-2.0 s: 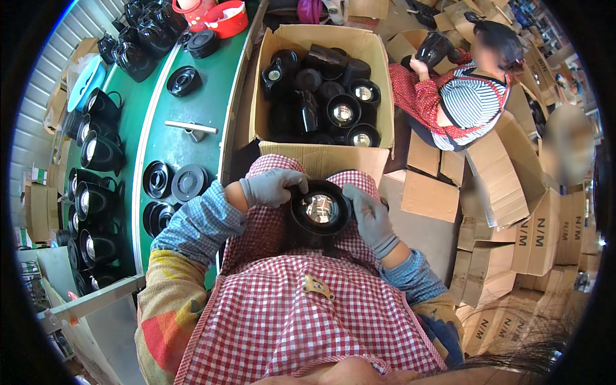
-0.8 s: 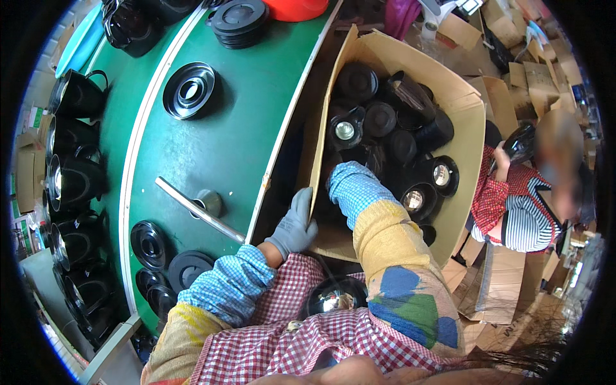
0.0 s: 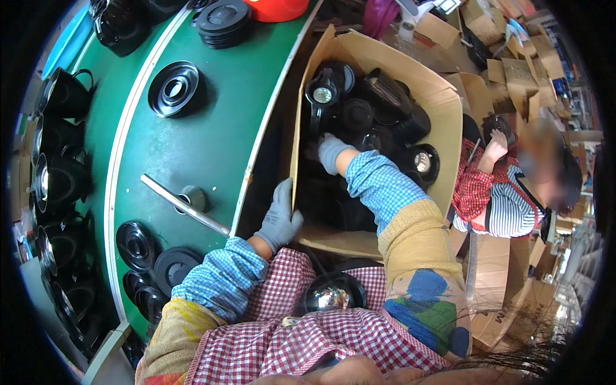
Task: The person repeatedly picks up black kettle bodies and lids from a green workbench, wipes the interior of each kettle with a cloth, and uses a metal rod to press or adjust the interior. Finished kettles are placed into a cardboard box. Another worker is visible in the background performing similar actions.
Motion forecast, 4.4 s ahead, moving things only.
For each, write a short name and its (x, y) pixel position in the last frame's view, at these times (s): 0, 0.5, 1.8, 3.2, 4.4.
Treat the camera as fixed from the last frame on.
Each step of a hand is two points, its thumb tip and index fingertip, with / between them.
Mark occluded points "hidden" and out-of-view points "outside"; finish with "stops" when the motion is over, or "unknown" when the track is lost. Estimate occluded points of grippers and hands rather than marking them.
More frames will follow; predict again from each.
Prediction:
black kettle body: (333, 295) (333, 295) (333, 295) (330, 331) (329, 333)
round black lid: hidden (344, 149) (453, 312) (355, 351) (343, 347)
round black lid: hidden (347, 125) (144, 194) (142, 229) (142, 229)
left hand: (296, 211)/(288, 179) (298, 207)/(284, 173) (127, 202)/(126, 191) (349, 337)/(353, 331) (335, 344)/(344, 329)
right hand: (322, 162)/(312, 152) (360, 160)/(366, 136) (452, 328)/(452, 314) (366, 340)/(363, 338) (355, 326)/(352, 313)

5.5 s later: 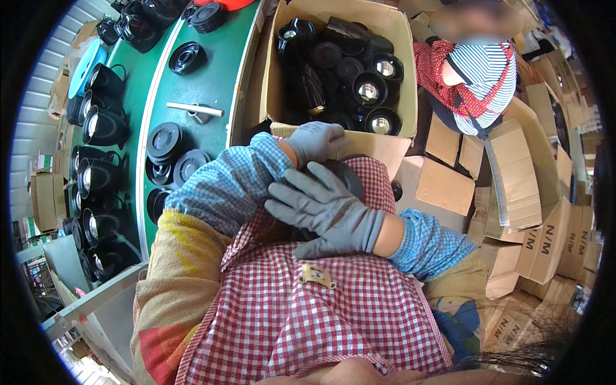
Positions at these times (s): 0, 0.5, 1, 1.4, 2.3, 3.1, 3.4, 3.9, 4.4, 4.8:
black kettle body: (322, 207) (314, 219) (302, 225) (297, 223) (327, 214) stops
round black lid: (337, 183) (322, 202) hidden hidden (329, 193) stops
metal T-handle wrench: (197, 111) (197, 111) (197, 111) (197, 111) (197, 113) (336, 176) (336, 173) (342, 182) (339, 169) (329, 161)
left hand: (341, 146)/(339, 140) (356, 161)/(353, 156) (349, 166)/(350, 159) (357, 174)/(360, 169) (181, 119)/(187, 104) (323, 173)/(333, 157) (323, 167)/(339, 155) (329, 172)/(338, 165) (339, 126)/(346, 116) (372, 232)/(375, 214)
right hand: (297, 257)/(268, 208) (322, 220)/(300, 180) (324, 237)/(294, 196) (311, 239)/(281, 206) (361, 160)/(361, 131) (357, 190)/(352, 155) (355, 188)/(346, 159) (359, 206)/(346, 168) (358, 166)/(321, 140) (370, 148)/(316, 158)

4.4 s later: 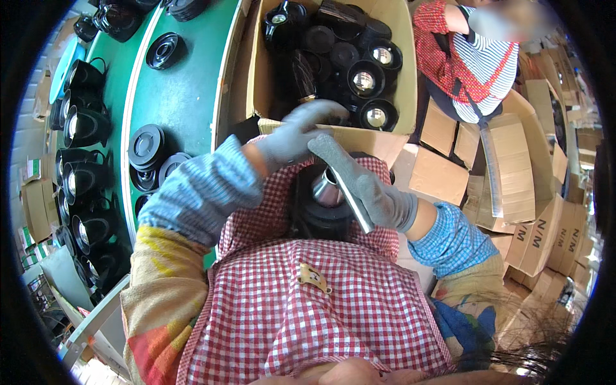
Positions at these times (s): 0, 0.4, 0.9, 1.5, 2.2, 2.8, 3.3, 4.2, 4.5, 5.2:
black kettle body: (323, 218) (323, 218) (323, 218) (323, 218) (323, 218) (323, 218) (323, 218) (206, 169) (96, 103) (117, 38)
metal T-handle wrench: (337, 188) (326, 175) (335, 162) (384, 103) (335, 199) (342, 191) (336, 182) (242, 74) (168, 98) (174, 105)
left hand: (335, 129)/(343, 117) (369, 243)/(372, 226) (356, 245)/(343, 235) (246, 193)/(259, 179) (256, 169)/(255, 130) (312, 207)/(313, 181) (322, 168)/(313, 165) (188, 209)/(174, 186) (93, 133)/(96, 123) (127, 43)/(123, 48)
right hand: (359, 186)/(315, 148) (372, 164)/(310, 167) (334, 148)/(333, 163) (397, 125)/(388, 126) (362, 179)/(362, 170) (353, 197)/(351, 178) (337, 200)/(328, 166) (263, 80)/(265, 68) (188, 103)/(192, 82) (225, 81)/(222, 61)

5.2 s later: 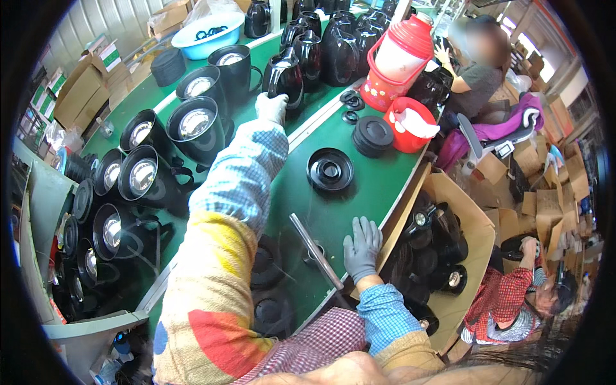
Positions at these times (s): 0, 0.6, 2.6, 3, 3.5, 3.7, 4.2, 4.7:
black kettle body: (202, 90) (190, 80) (174, 258) (160, 261) (140, 275) (225, 341) outside (366, 379)
left hand: (285, 98)/(275, 95) (218, 68)/(220, 60) (186, 246)/(170, 225) (182, 286)/(164, 269) (156, 316)/(146, 309) outside outside outside/(358, 377)
right hand: (346, 240)/(356, 220) (343, 241)/(353, 220) (404, 333)/(406, 321) (388, 324)/(389, 311) (394, 332)/(394, 319) (395, 349)/(397, 335) outside/(410, 365) (386, 371)/(388, 357)

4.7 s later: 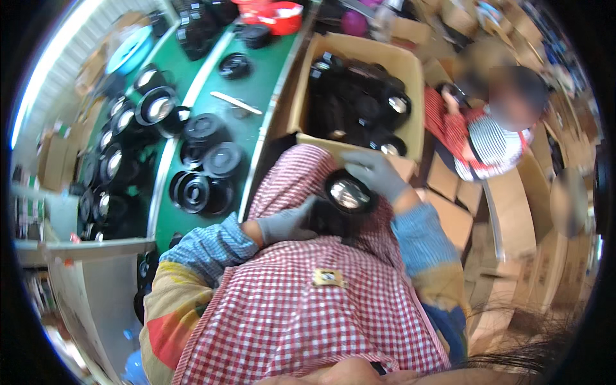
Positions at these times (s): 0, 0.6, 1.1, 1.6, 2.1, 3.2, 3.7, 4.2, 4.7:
black kettle body: (344, 201) (341, 192) (340, 194) (344, 196) (341, 195) (345, 195) (341, 192) (348, 186) (346, 198)
black kettle body: (162, 111) (160, 122) (135, 206) (138, 209) (151, 227) stops
round black lid: (193, 193) (193, 193) (193, 193) (193, 193) (193, 193) (185, 116) (196, 122) (363, 170) (349, 192)
left hand: (317, 238)/(326, 192) (159, 138)/(155, 131) (133, 217)/(125, 212) (137, 219)/(130, 215) (171, 168)/(163, 149) (189, 138)/(176, 127) (174, 141)/(177, 125) (346, 139)/(364, 142) (338, 169)/(350, 173)
right hand: (348, 173)/(343, 161) (348, 179)/(344, 166) (351, 176)/(346, 164) (354, 177)/(349, 166) (351, 175)/(346, 165) (357, 176)/(352, 166) (361, 169)/(354, 158) (380, 155)/(363, 160) (360, 180)/(365, 186)

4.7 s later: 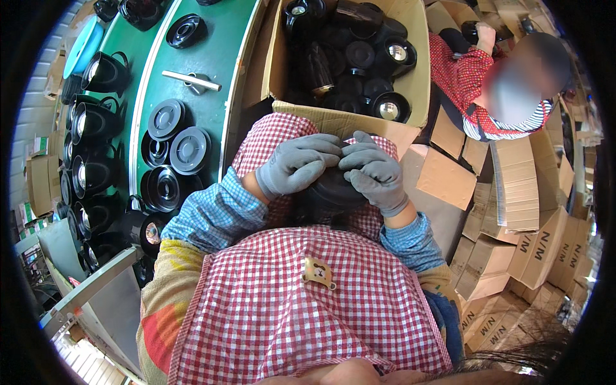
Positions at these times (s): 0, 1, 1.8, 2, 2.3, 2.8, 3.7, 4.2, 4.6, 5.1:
black kettle body: (329, 206) (345, 211) (324, 203) (326, 203) (329, 193) (328, 194) (334, 193) (327, 220) (331, 227) (313, 202)
round black lid: (335, 185) (344, 189) (327, 175) (331, 180) (333, 177) (329, 178) (338, 171) (330, 193) (336, 208) (319, 191)
left hand: (319, 164)/(336, 163) (344, 214)/(350, 139) (318, 149)/(313, 106) (339, 144)/(337, 135) (340, 145)/(355, 142) (351, 169)/(367, 159) (343, 111)/(347, 107) (308, 220)/(326, 180) (315, 201)/(324, 180) (353, 169)/(358, 158)
right hand: (349, 175)/(355, 180) (347, 165)/(341, 137) (328, 225)/(328, 172) (339, 208)/(332, 143) (348, 204)/(328, 148) (340, 198)/(315, 167) (393, 145)/(385, 102) (332, 226)/(337, 177) (353, 233)/(347, 171) (331, 231)/(304, 197)

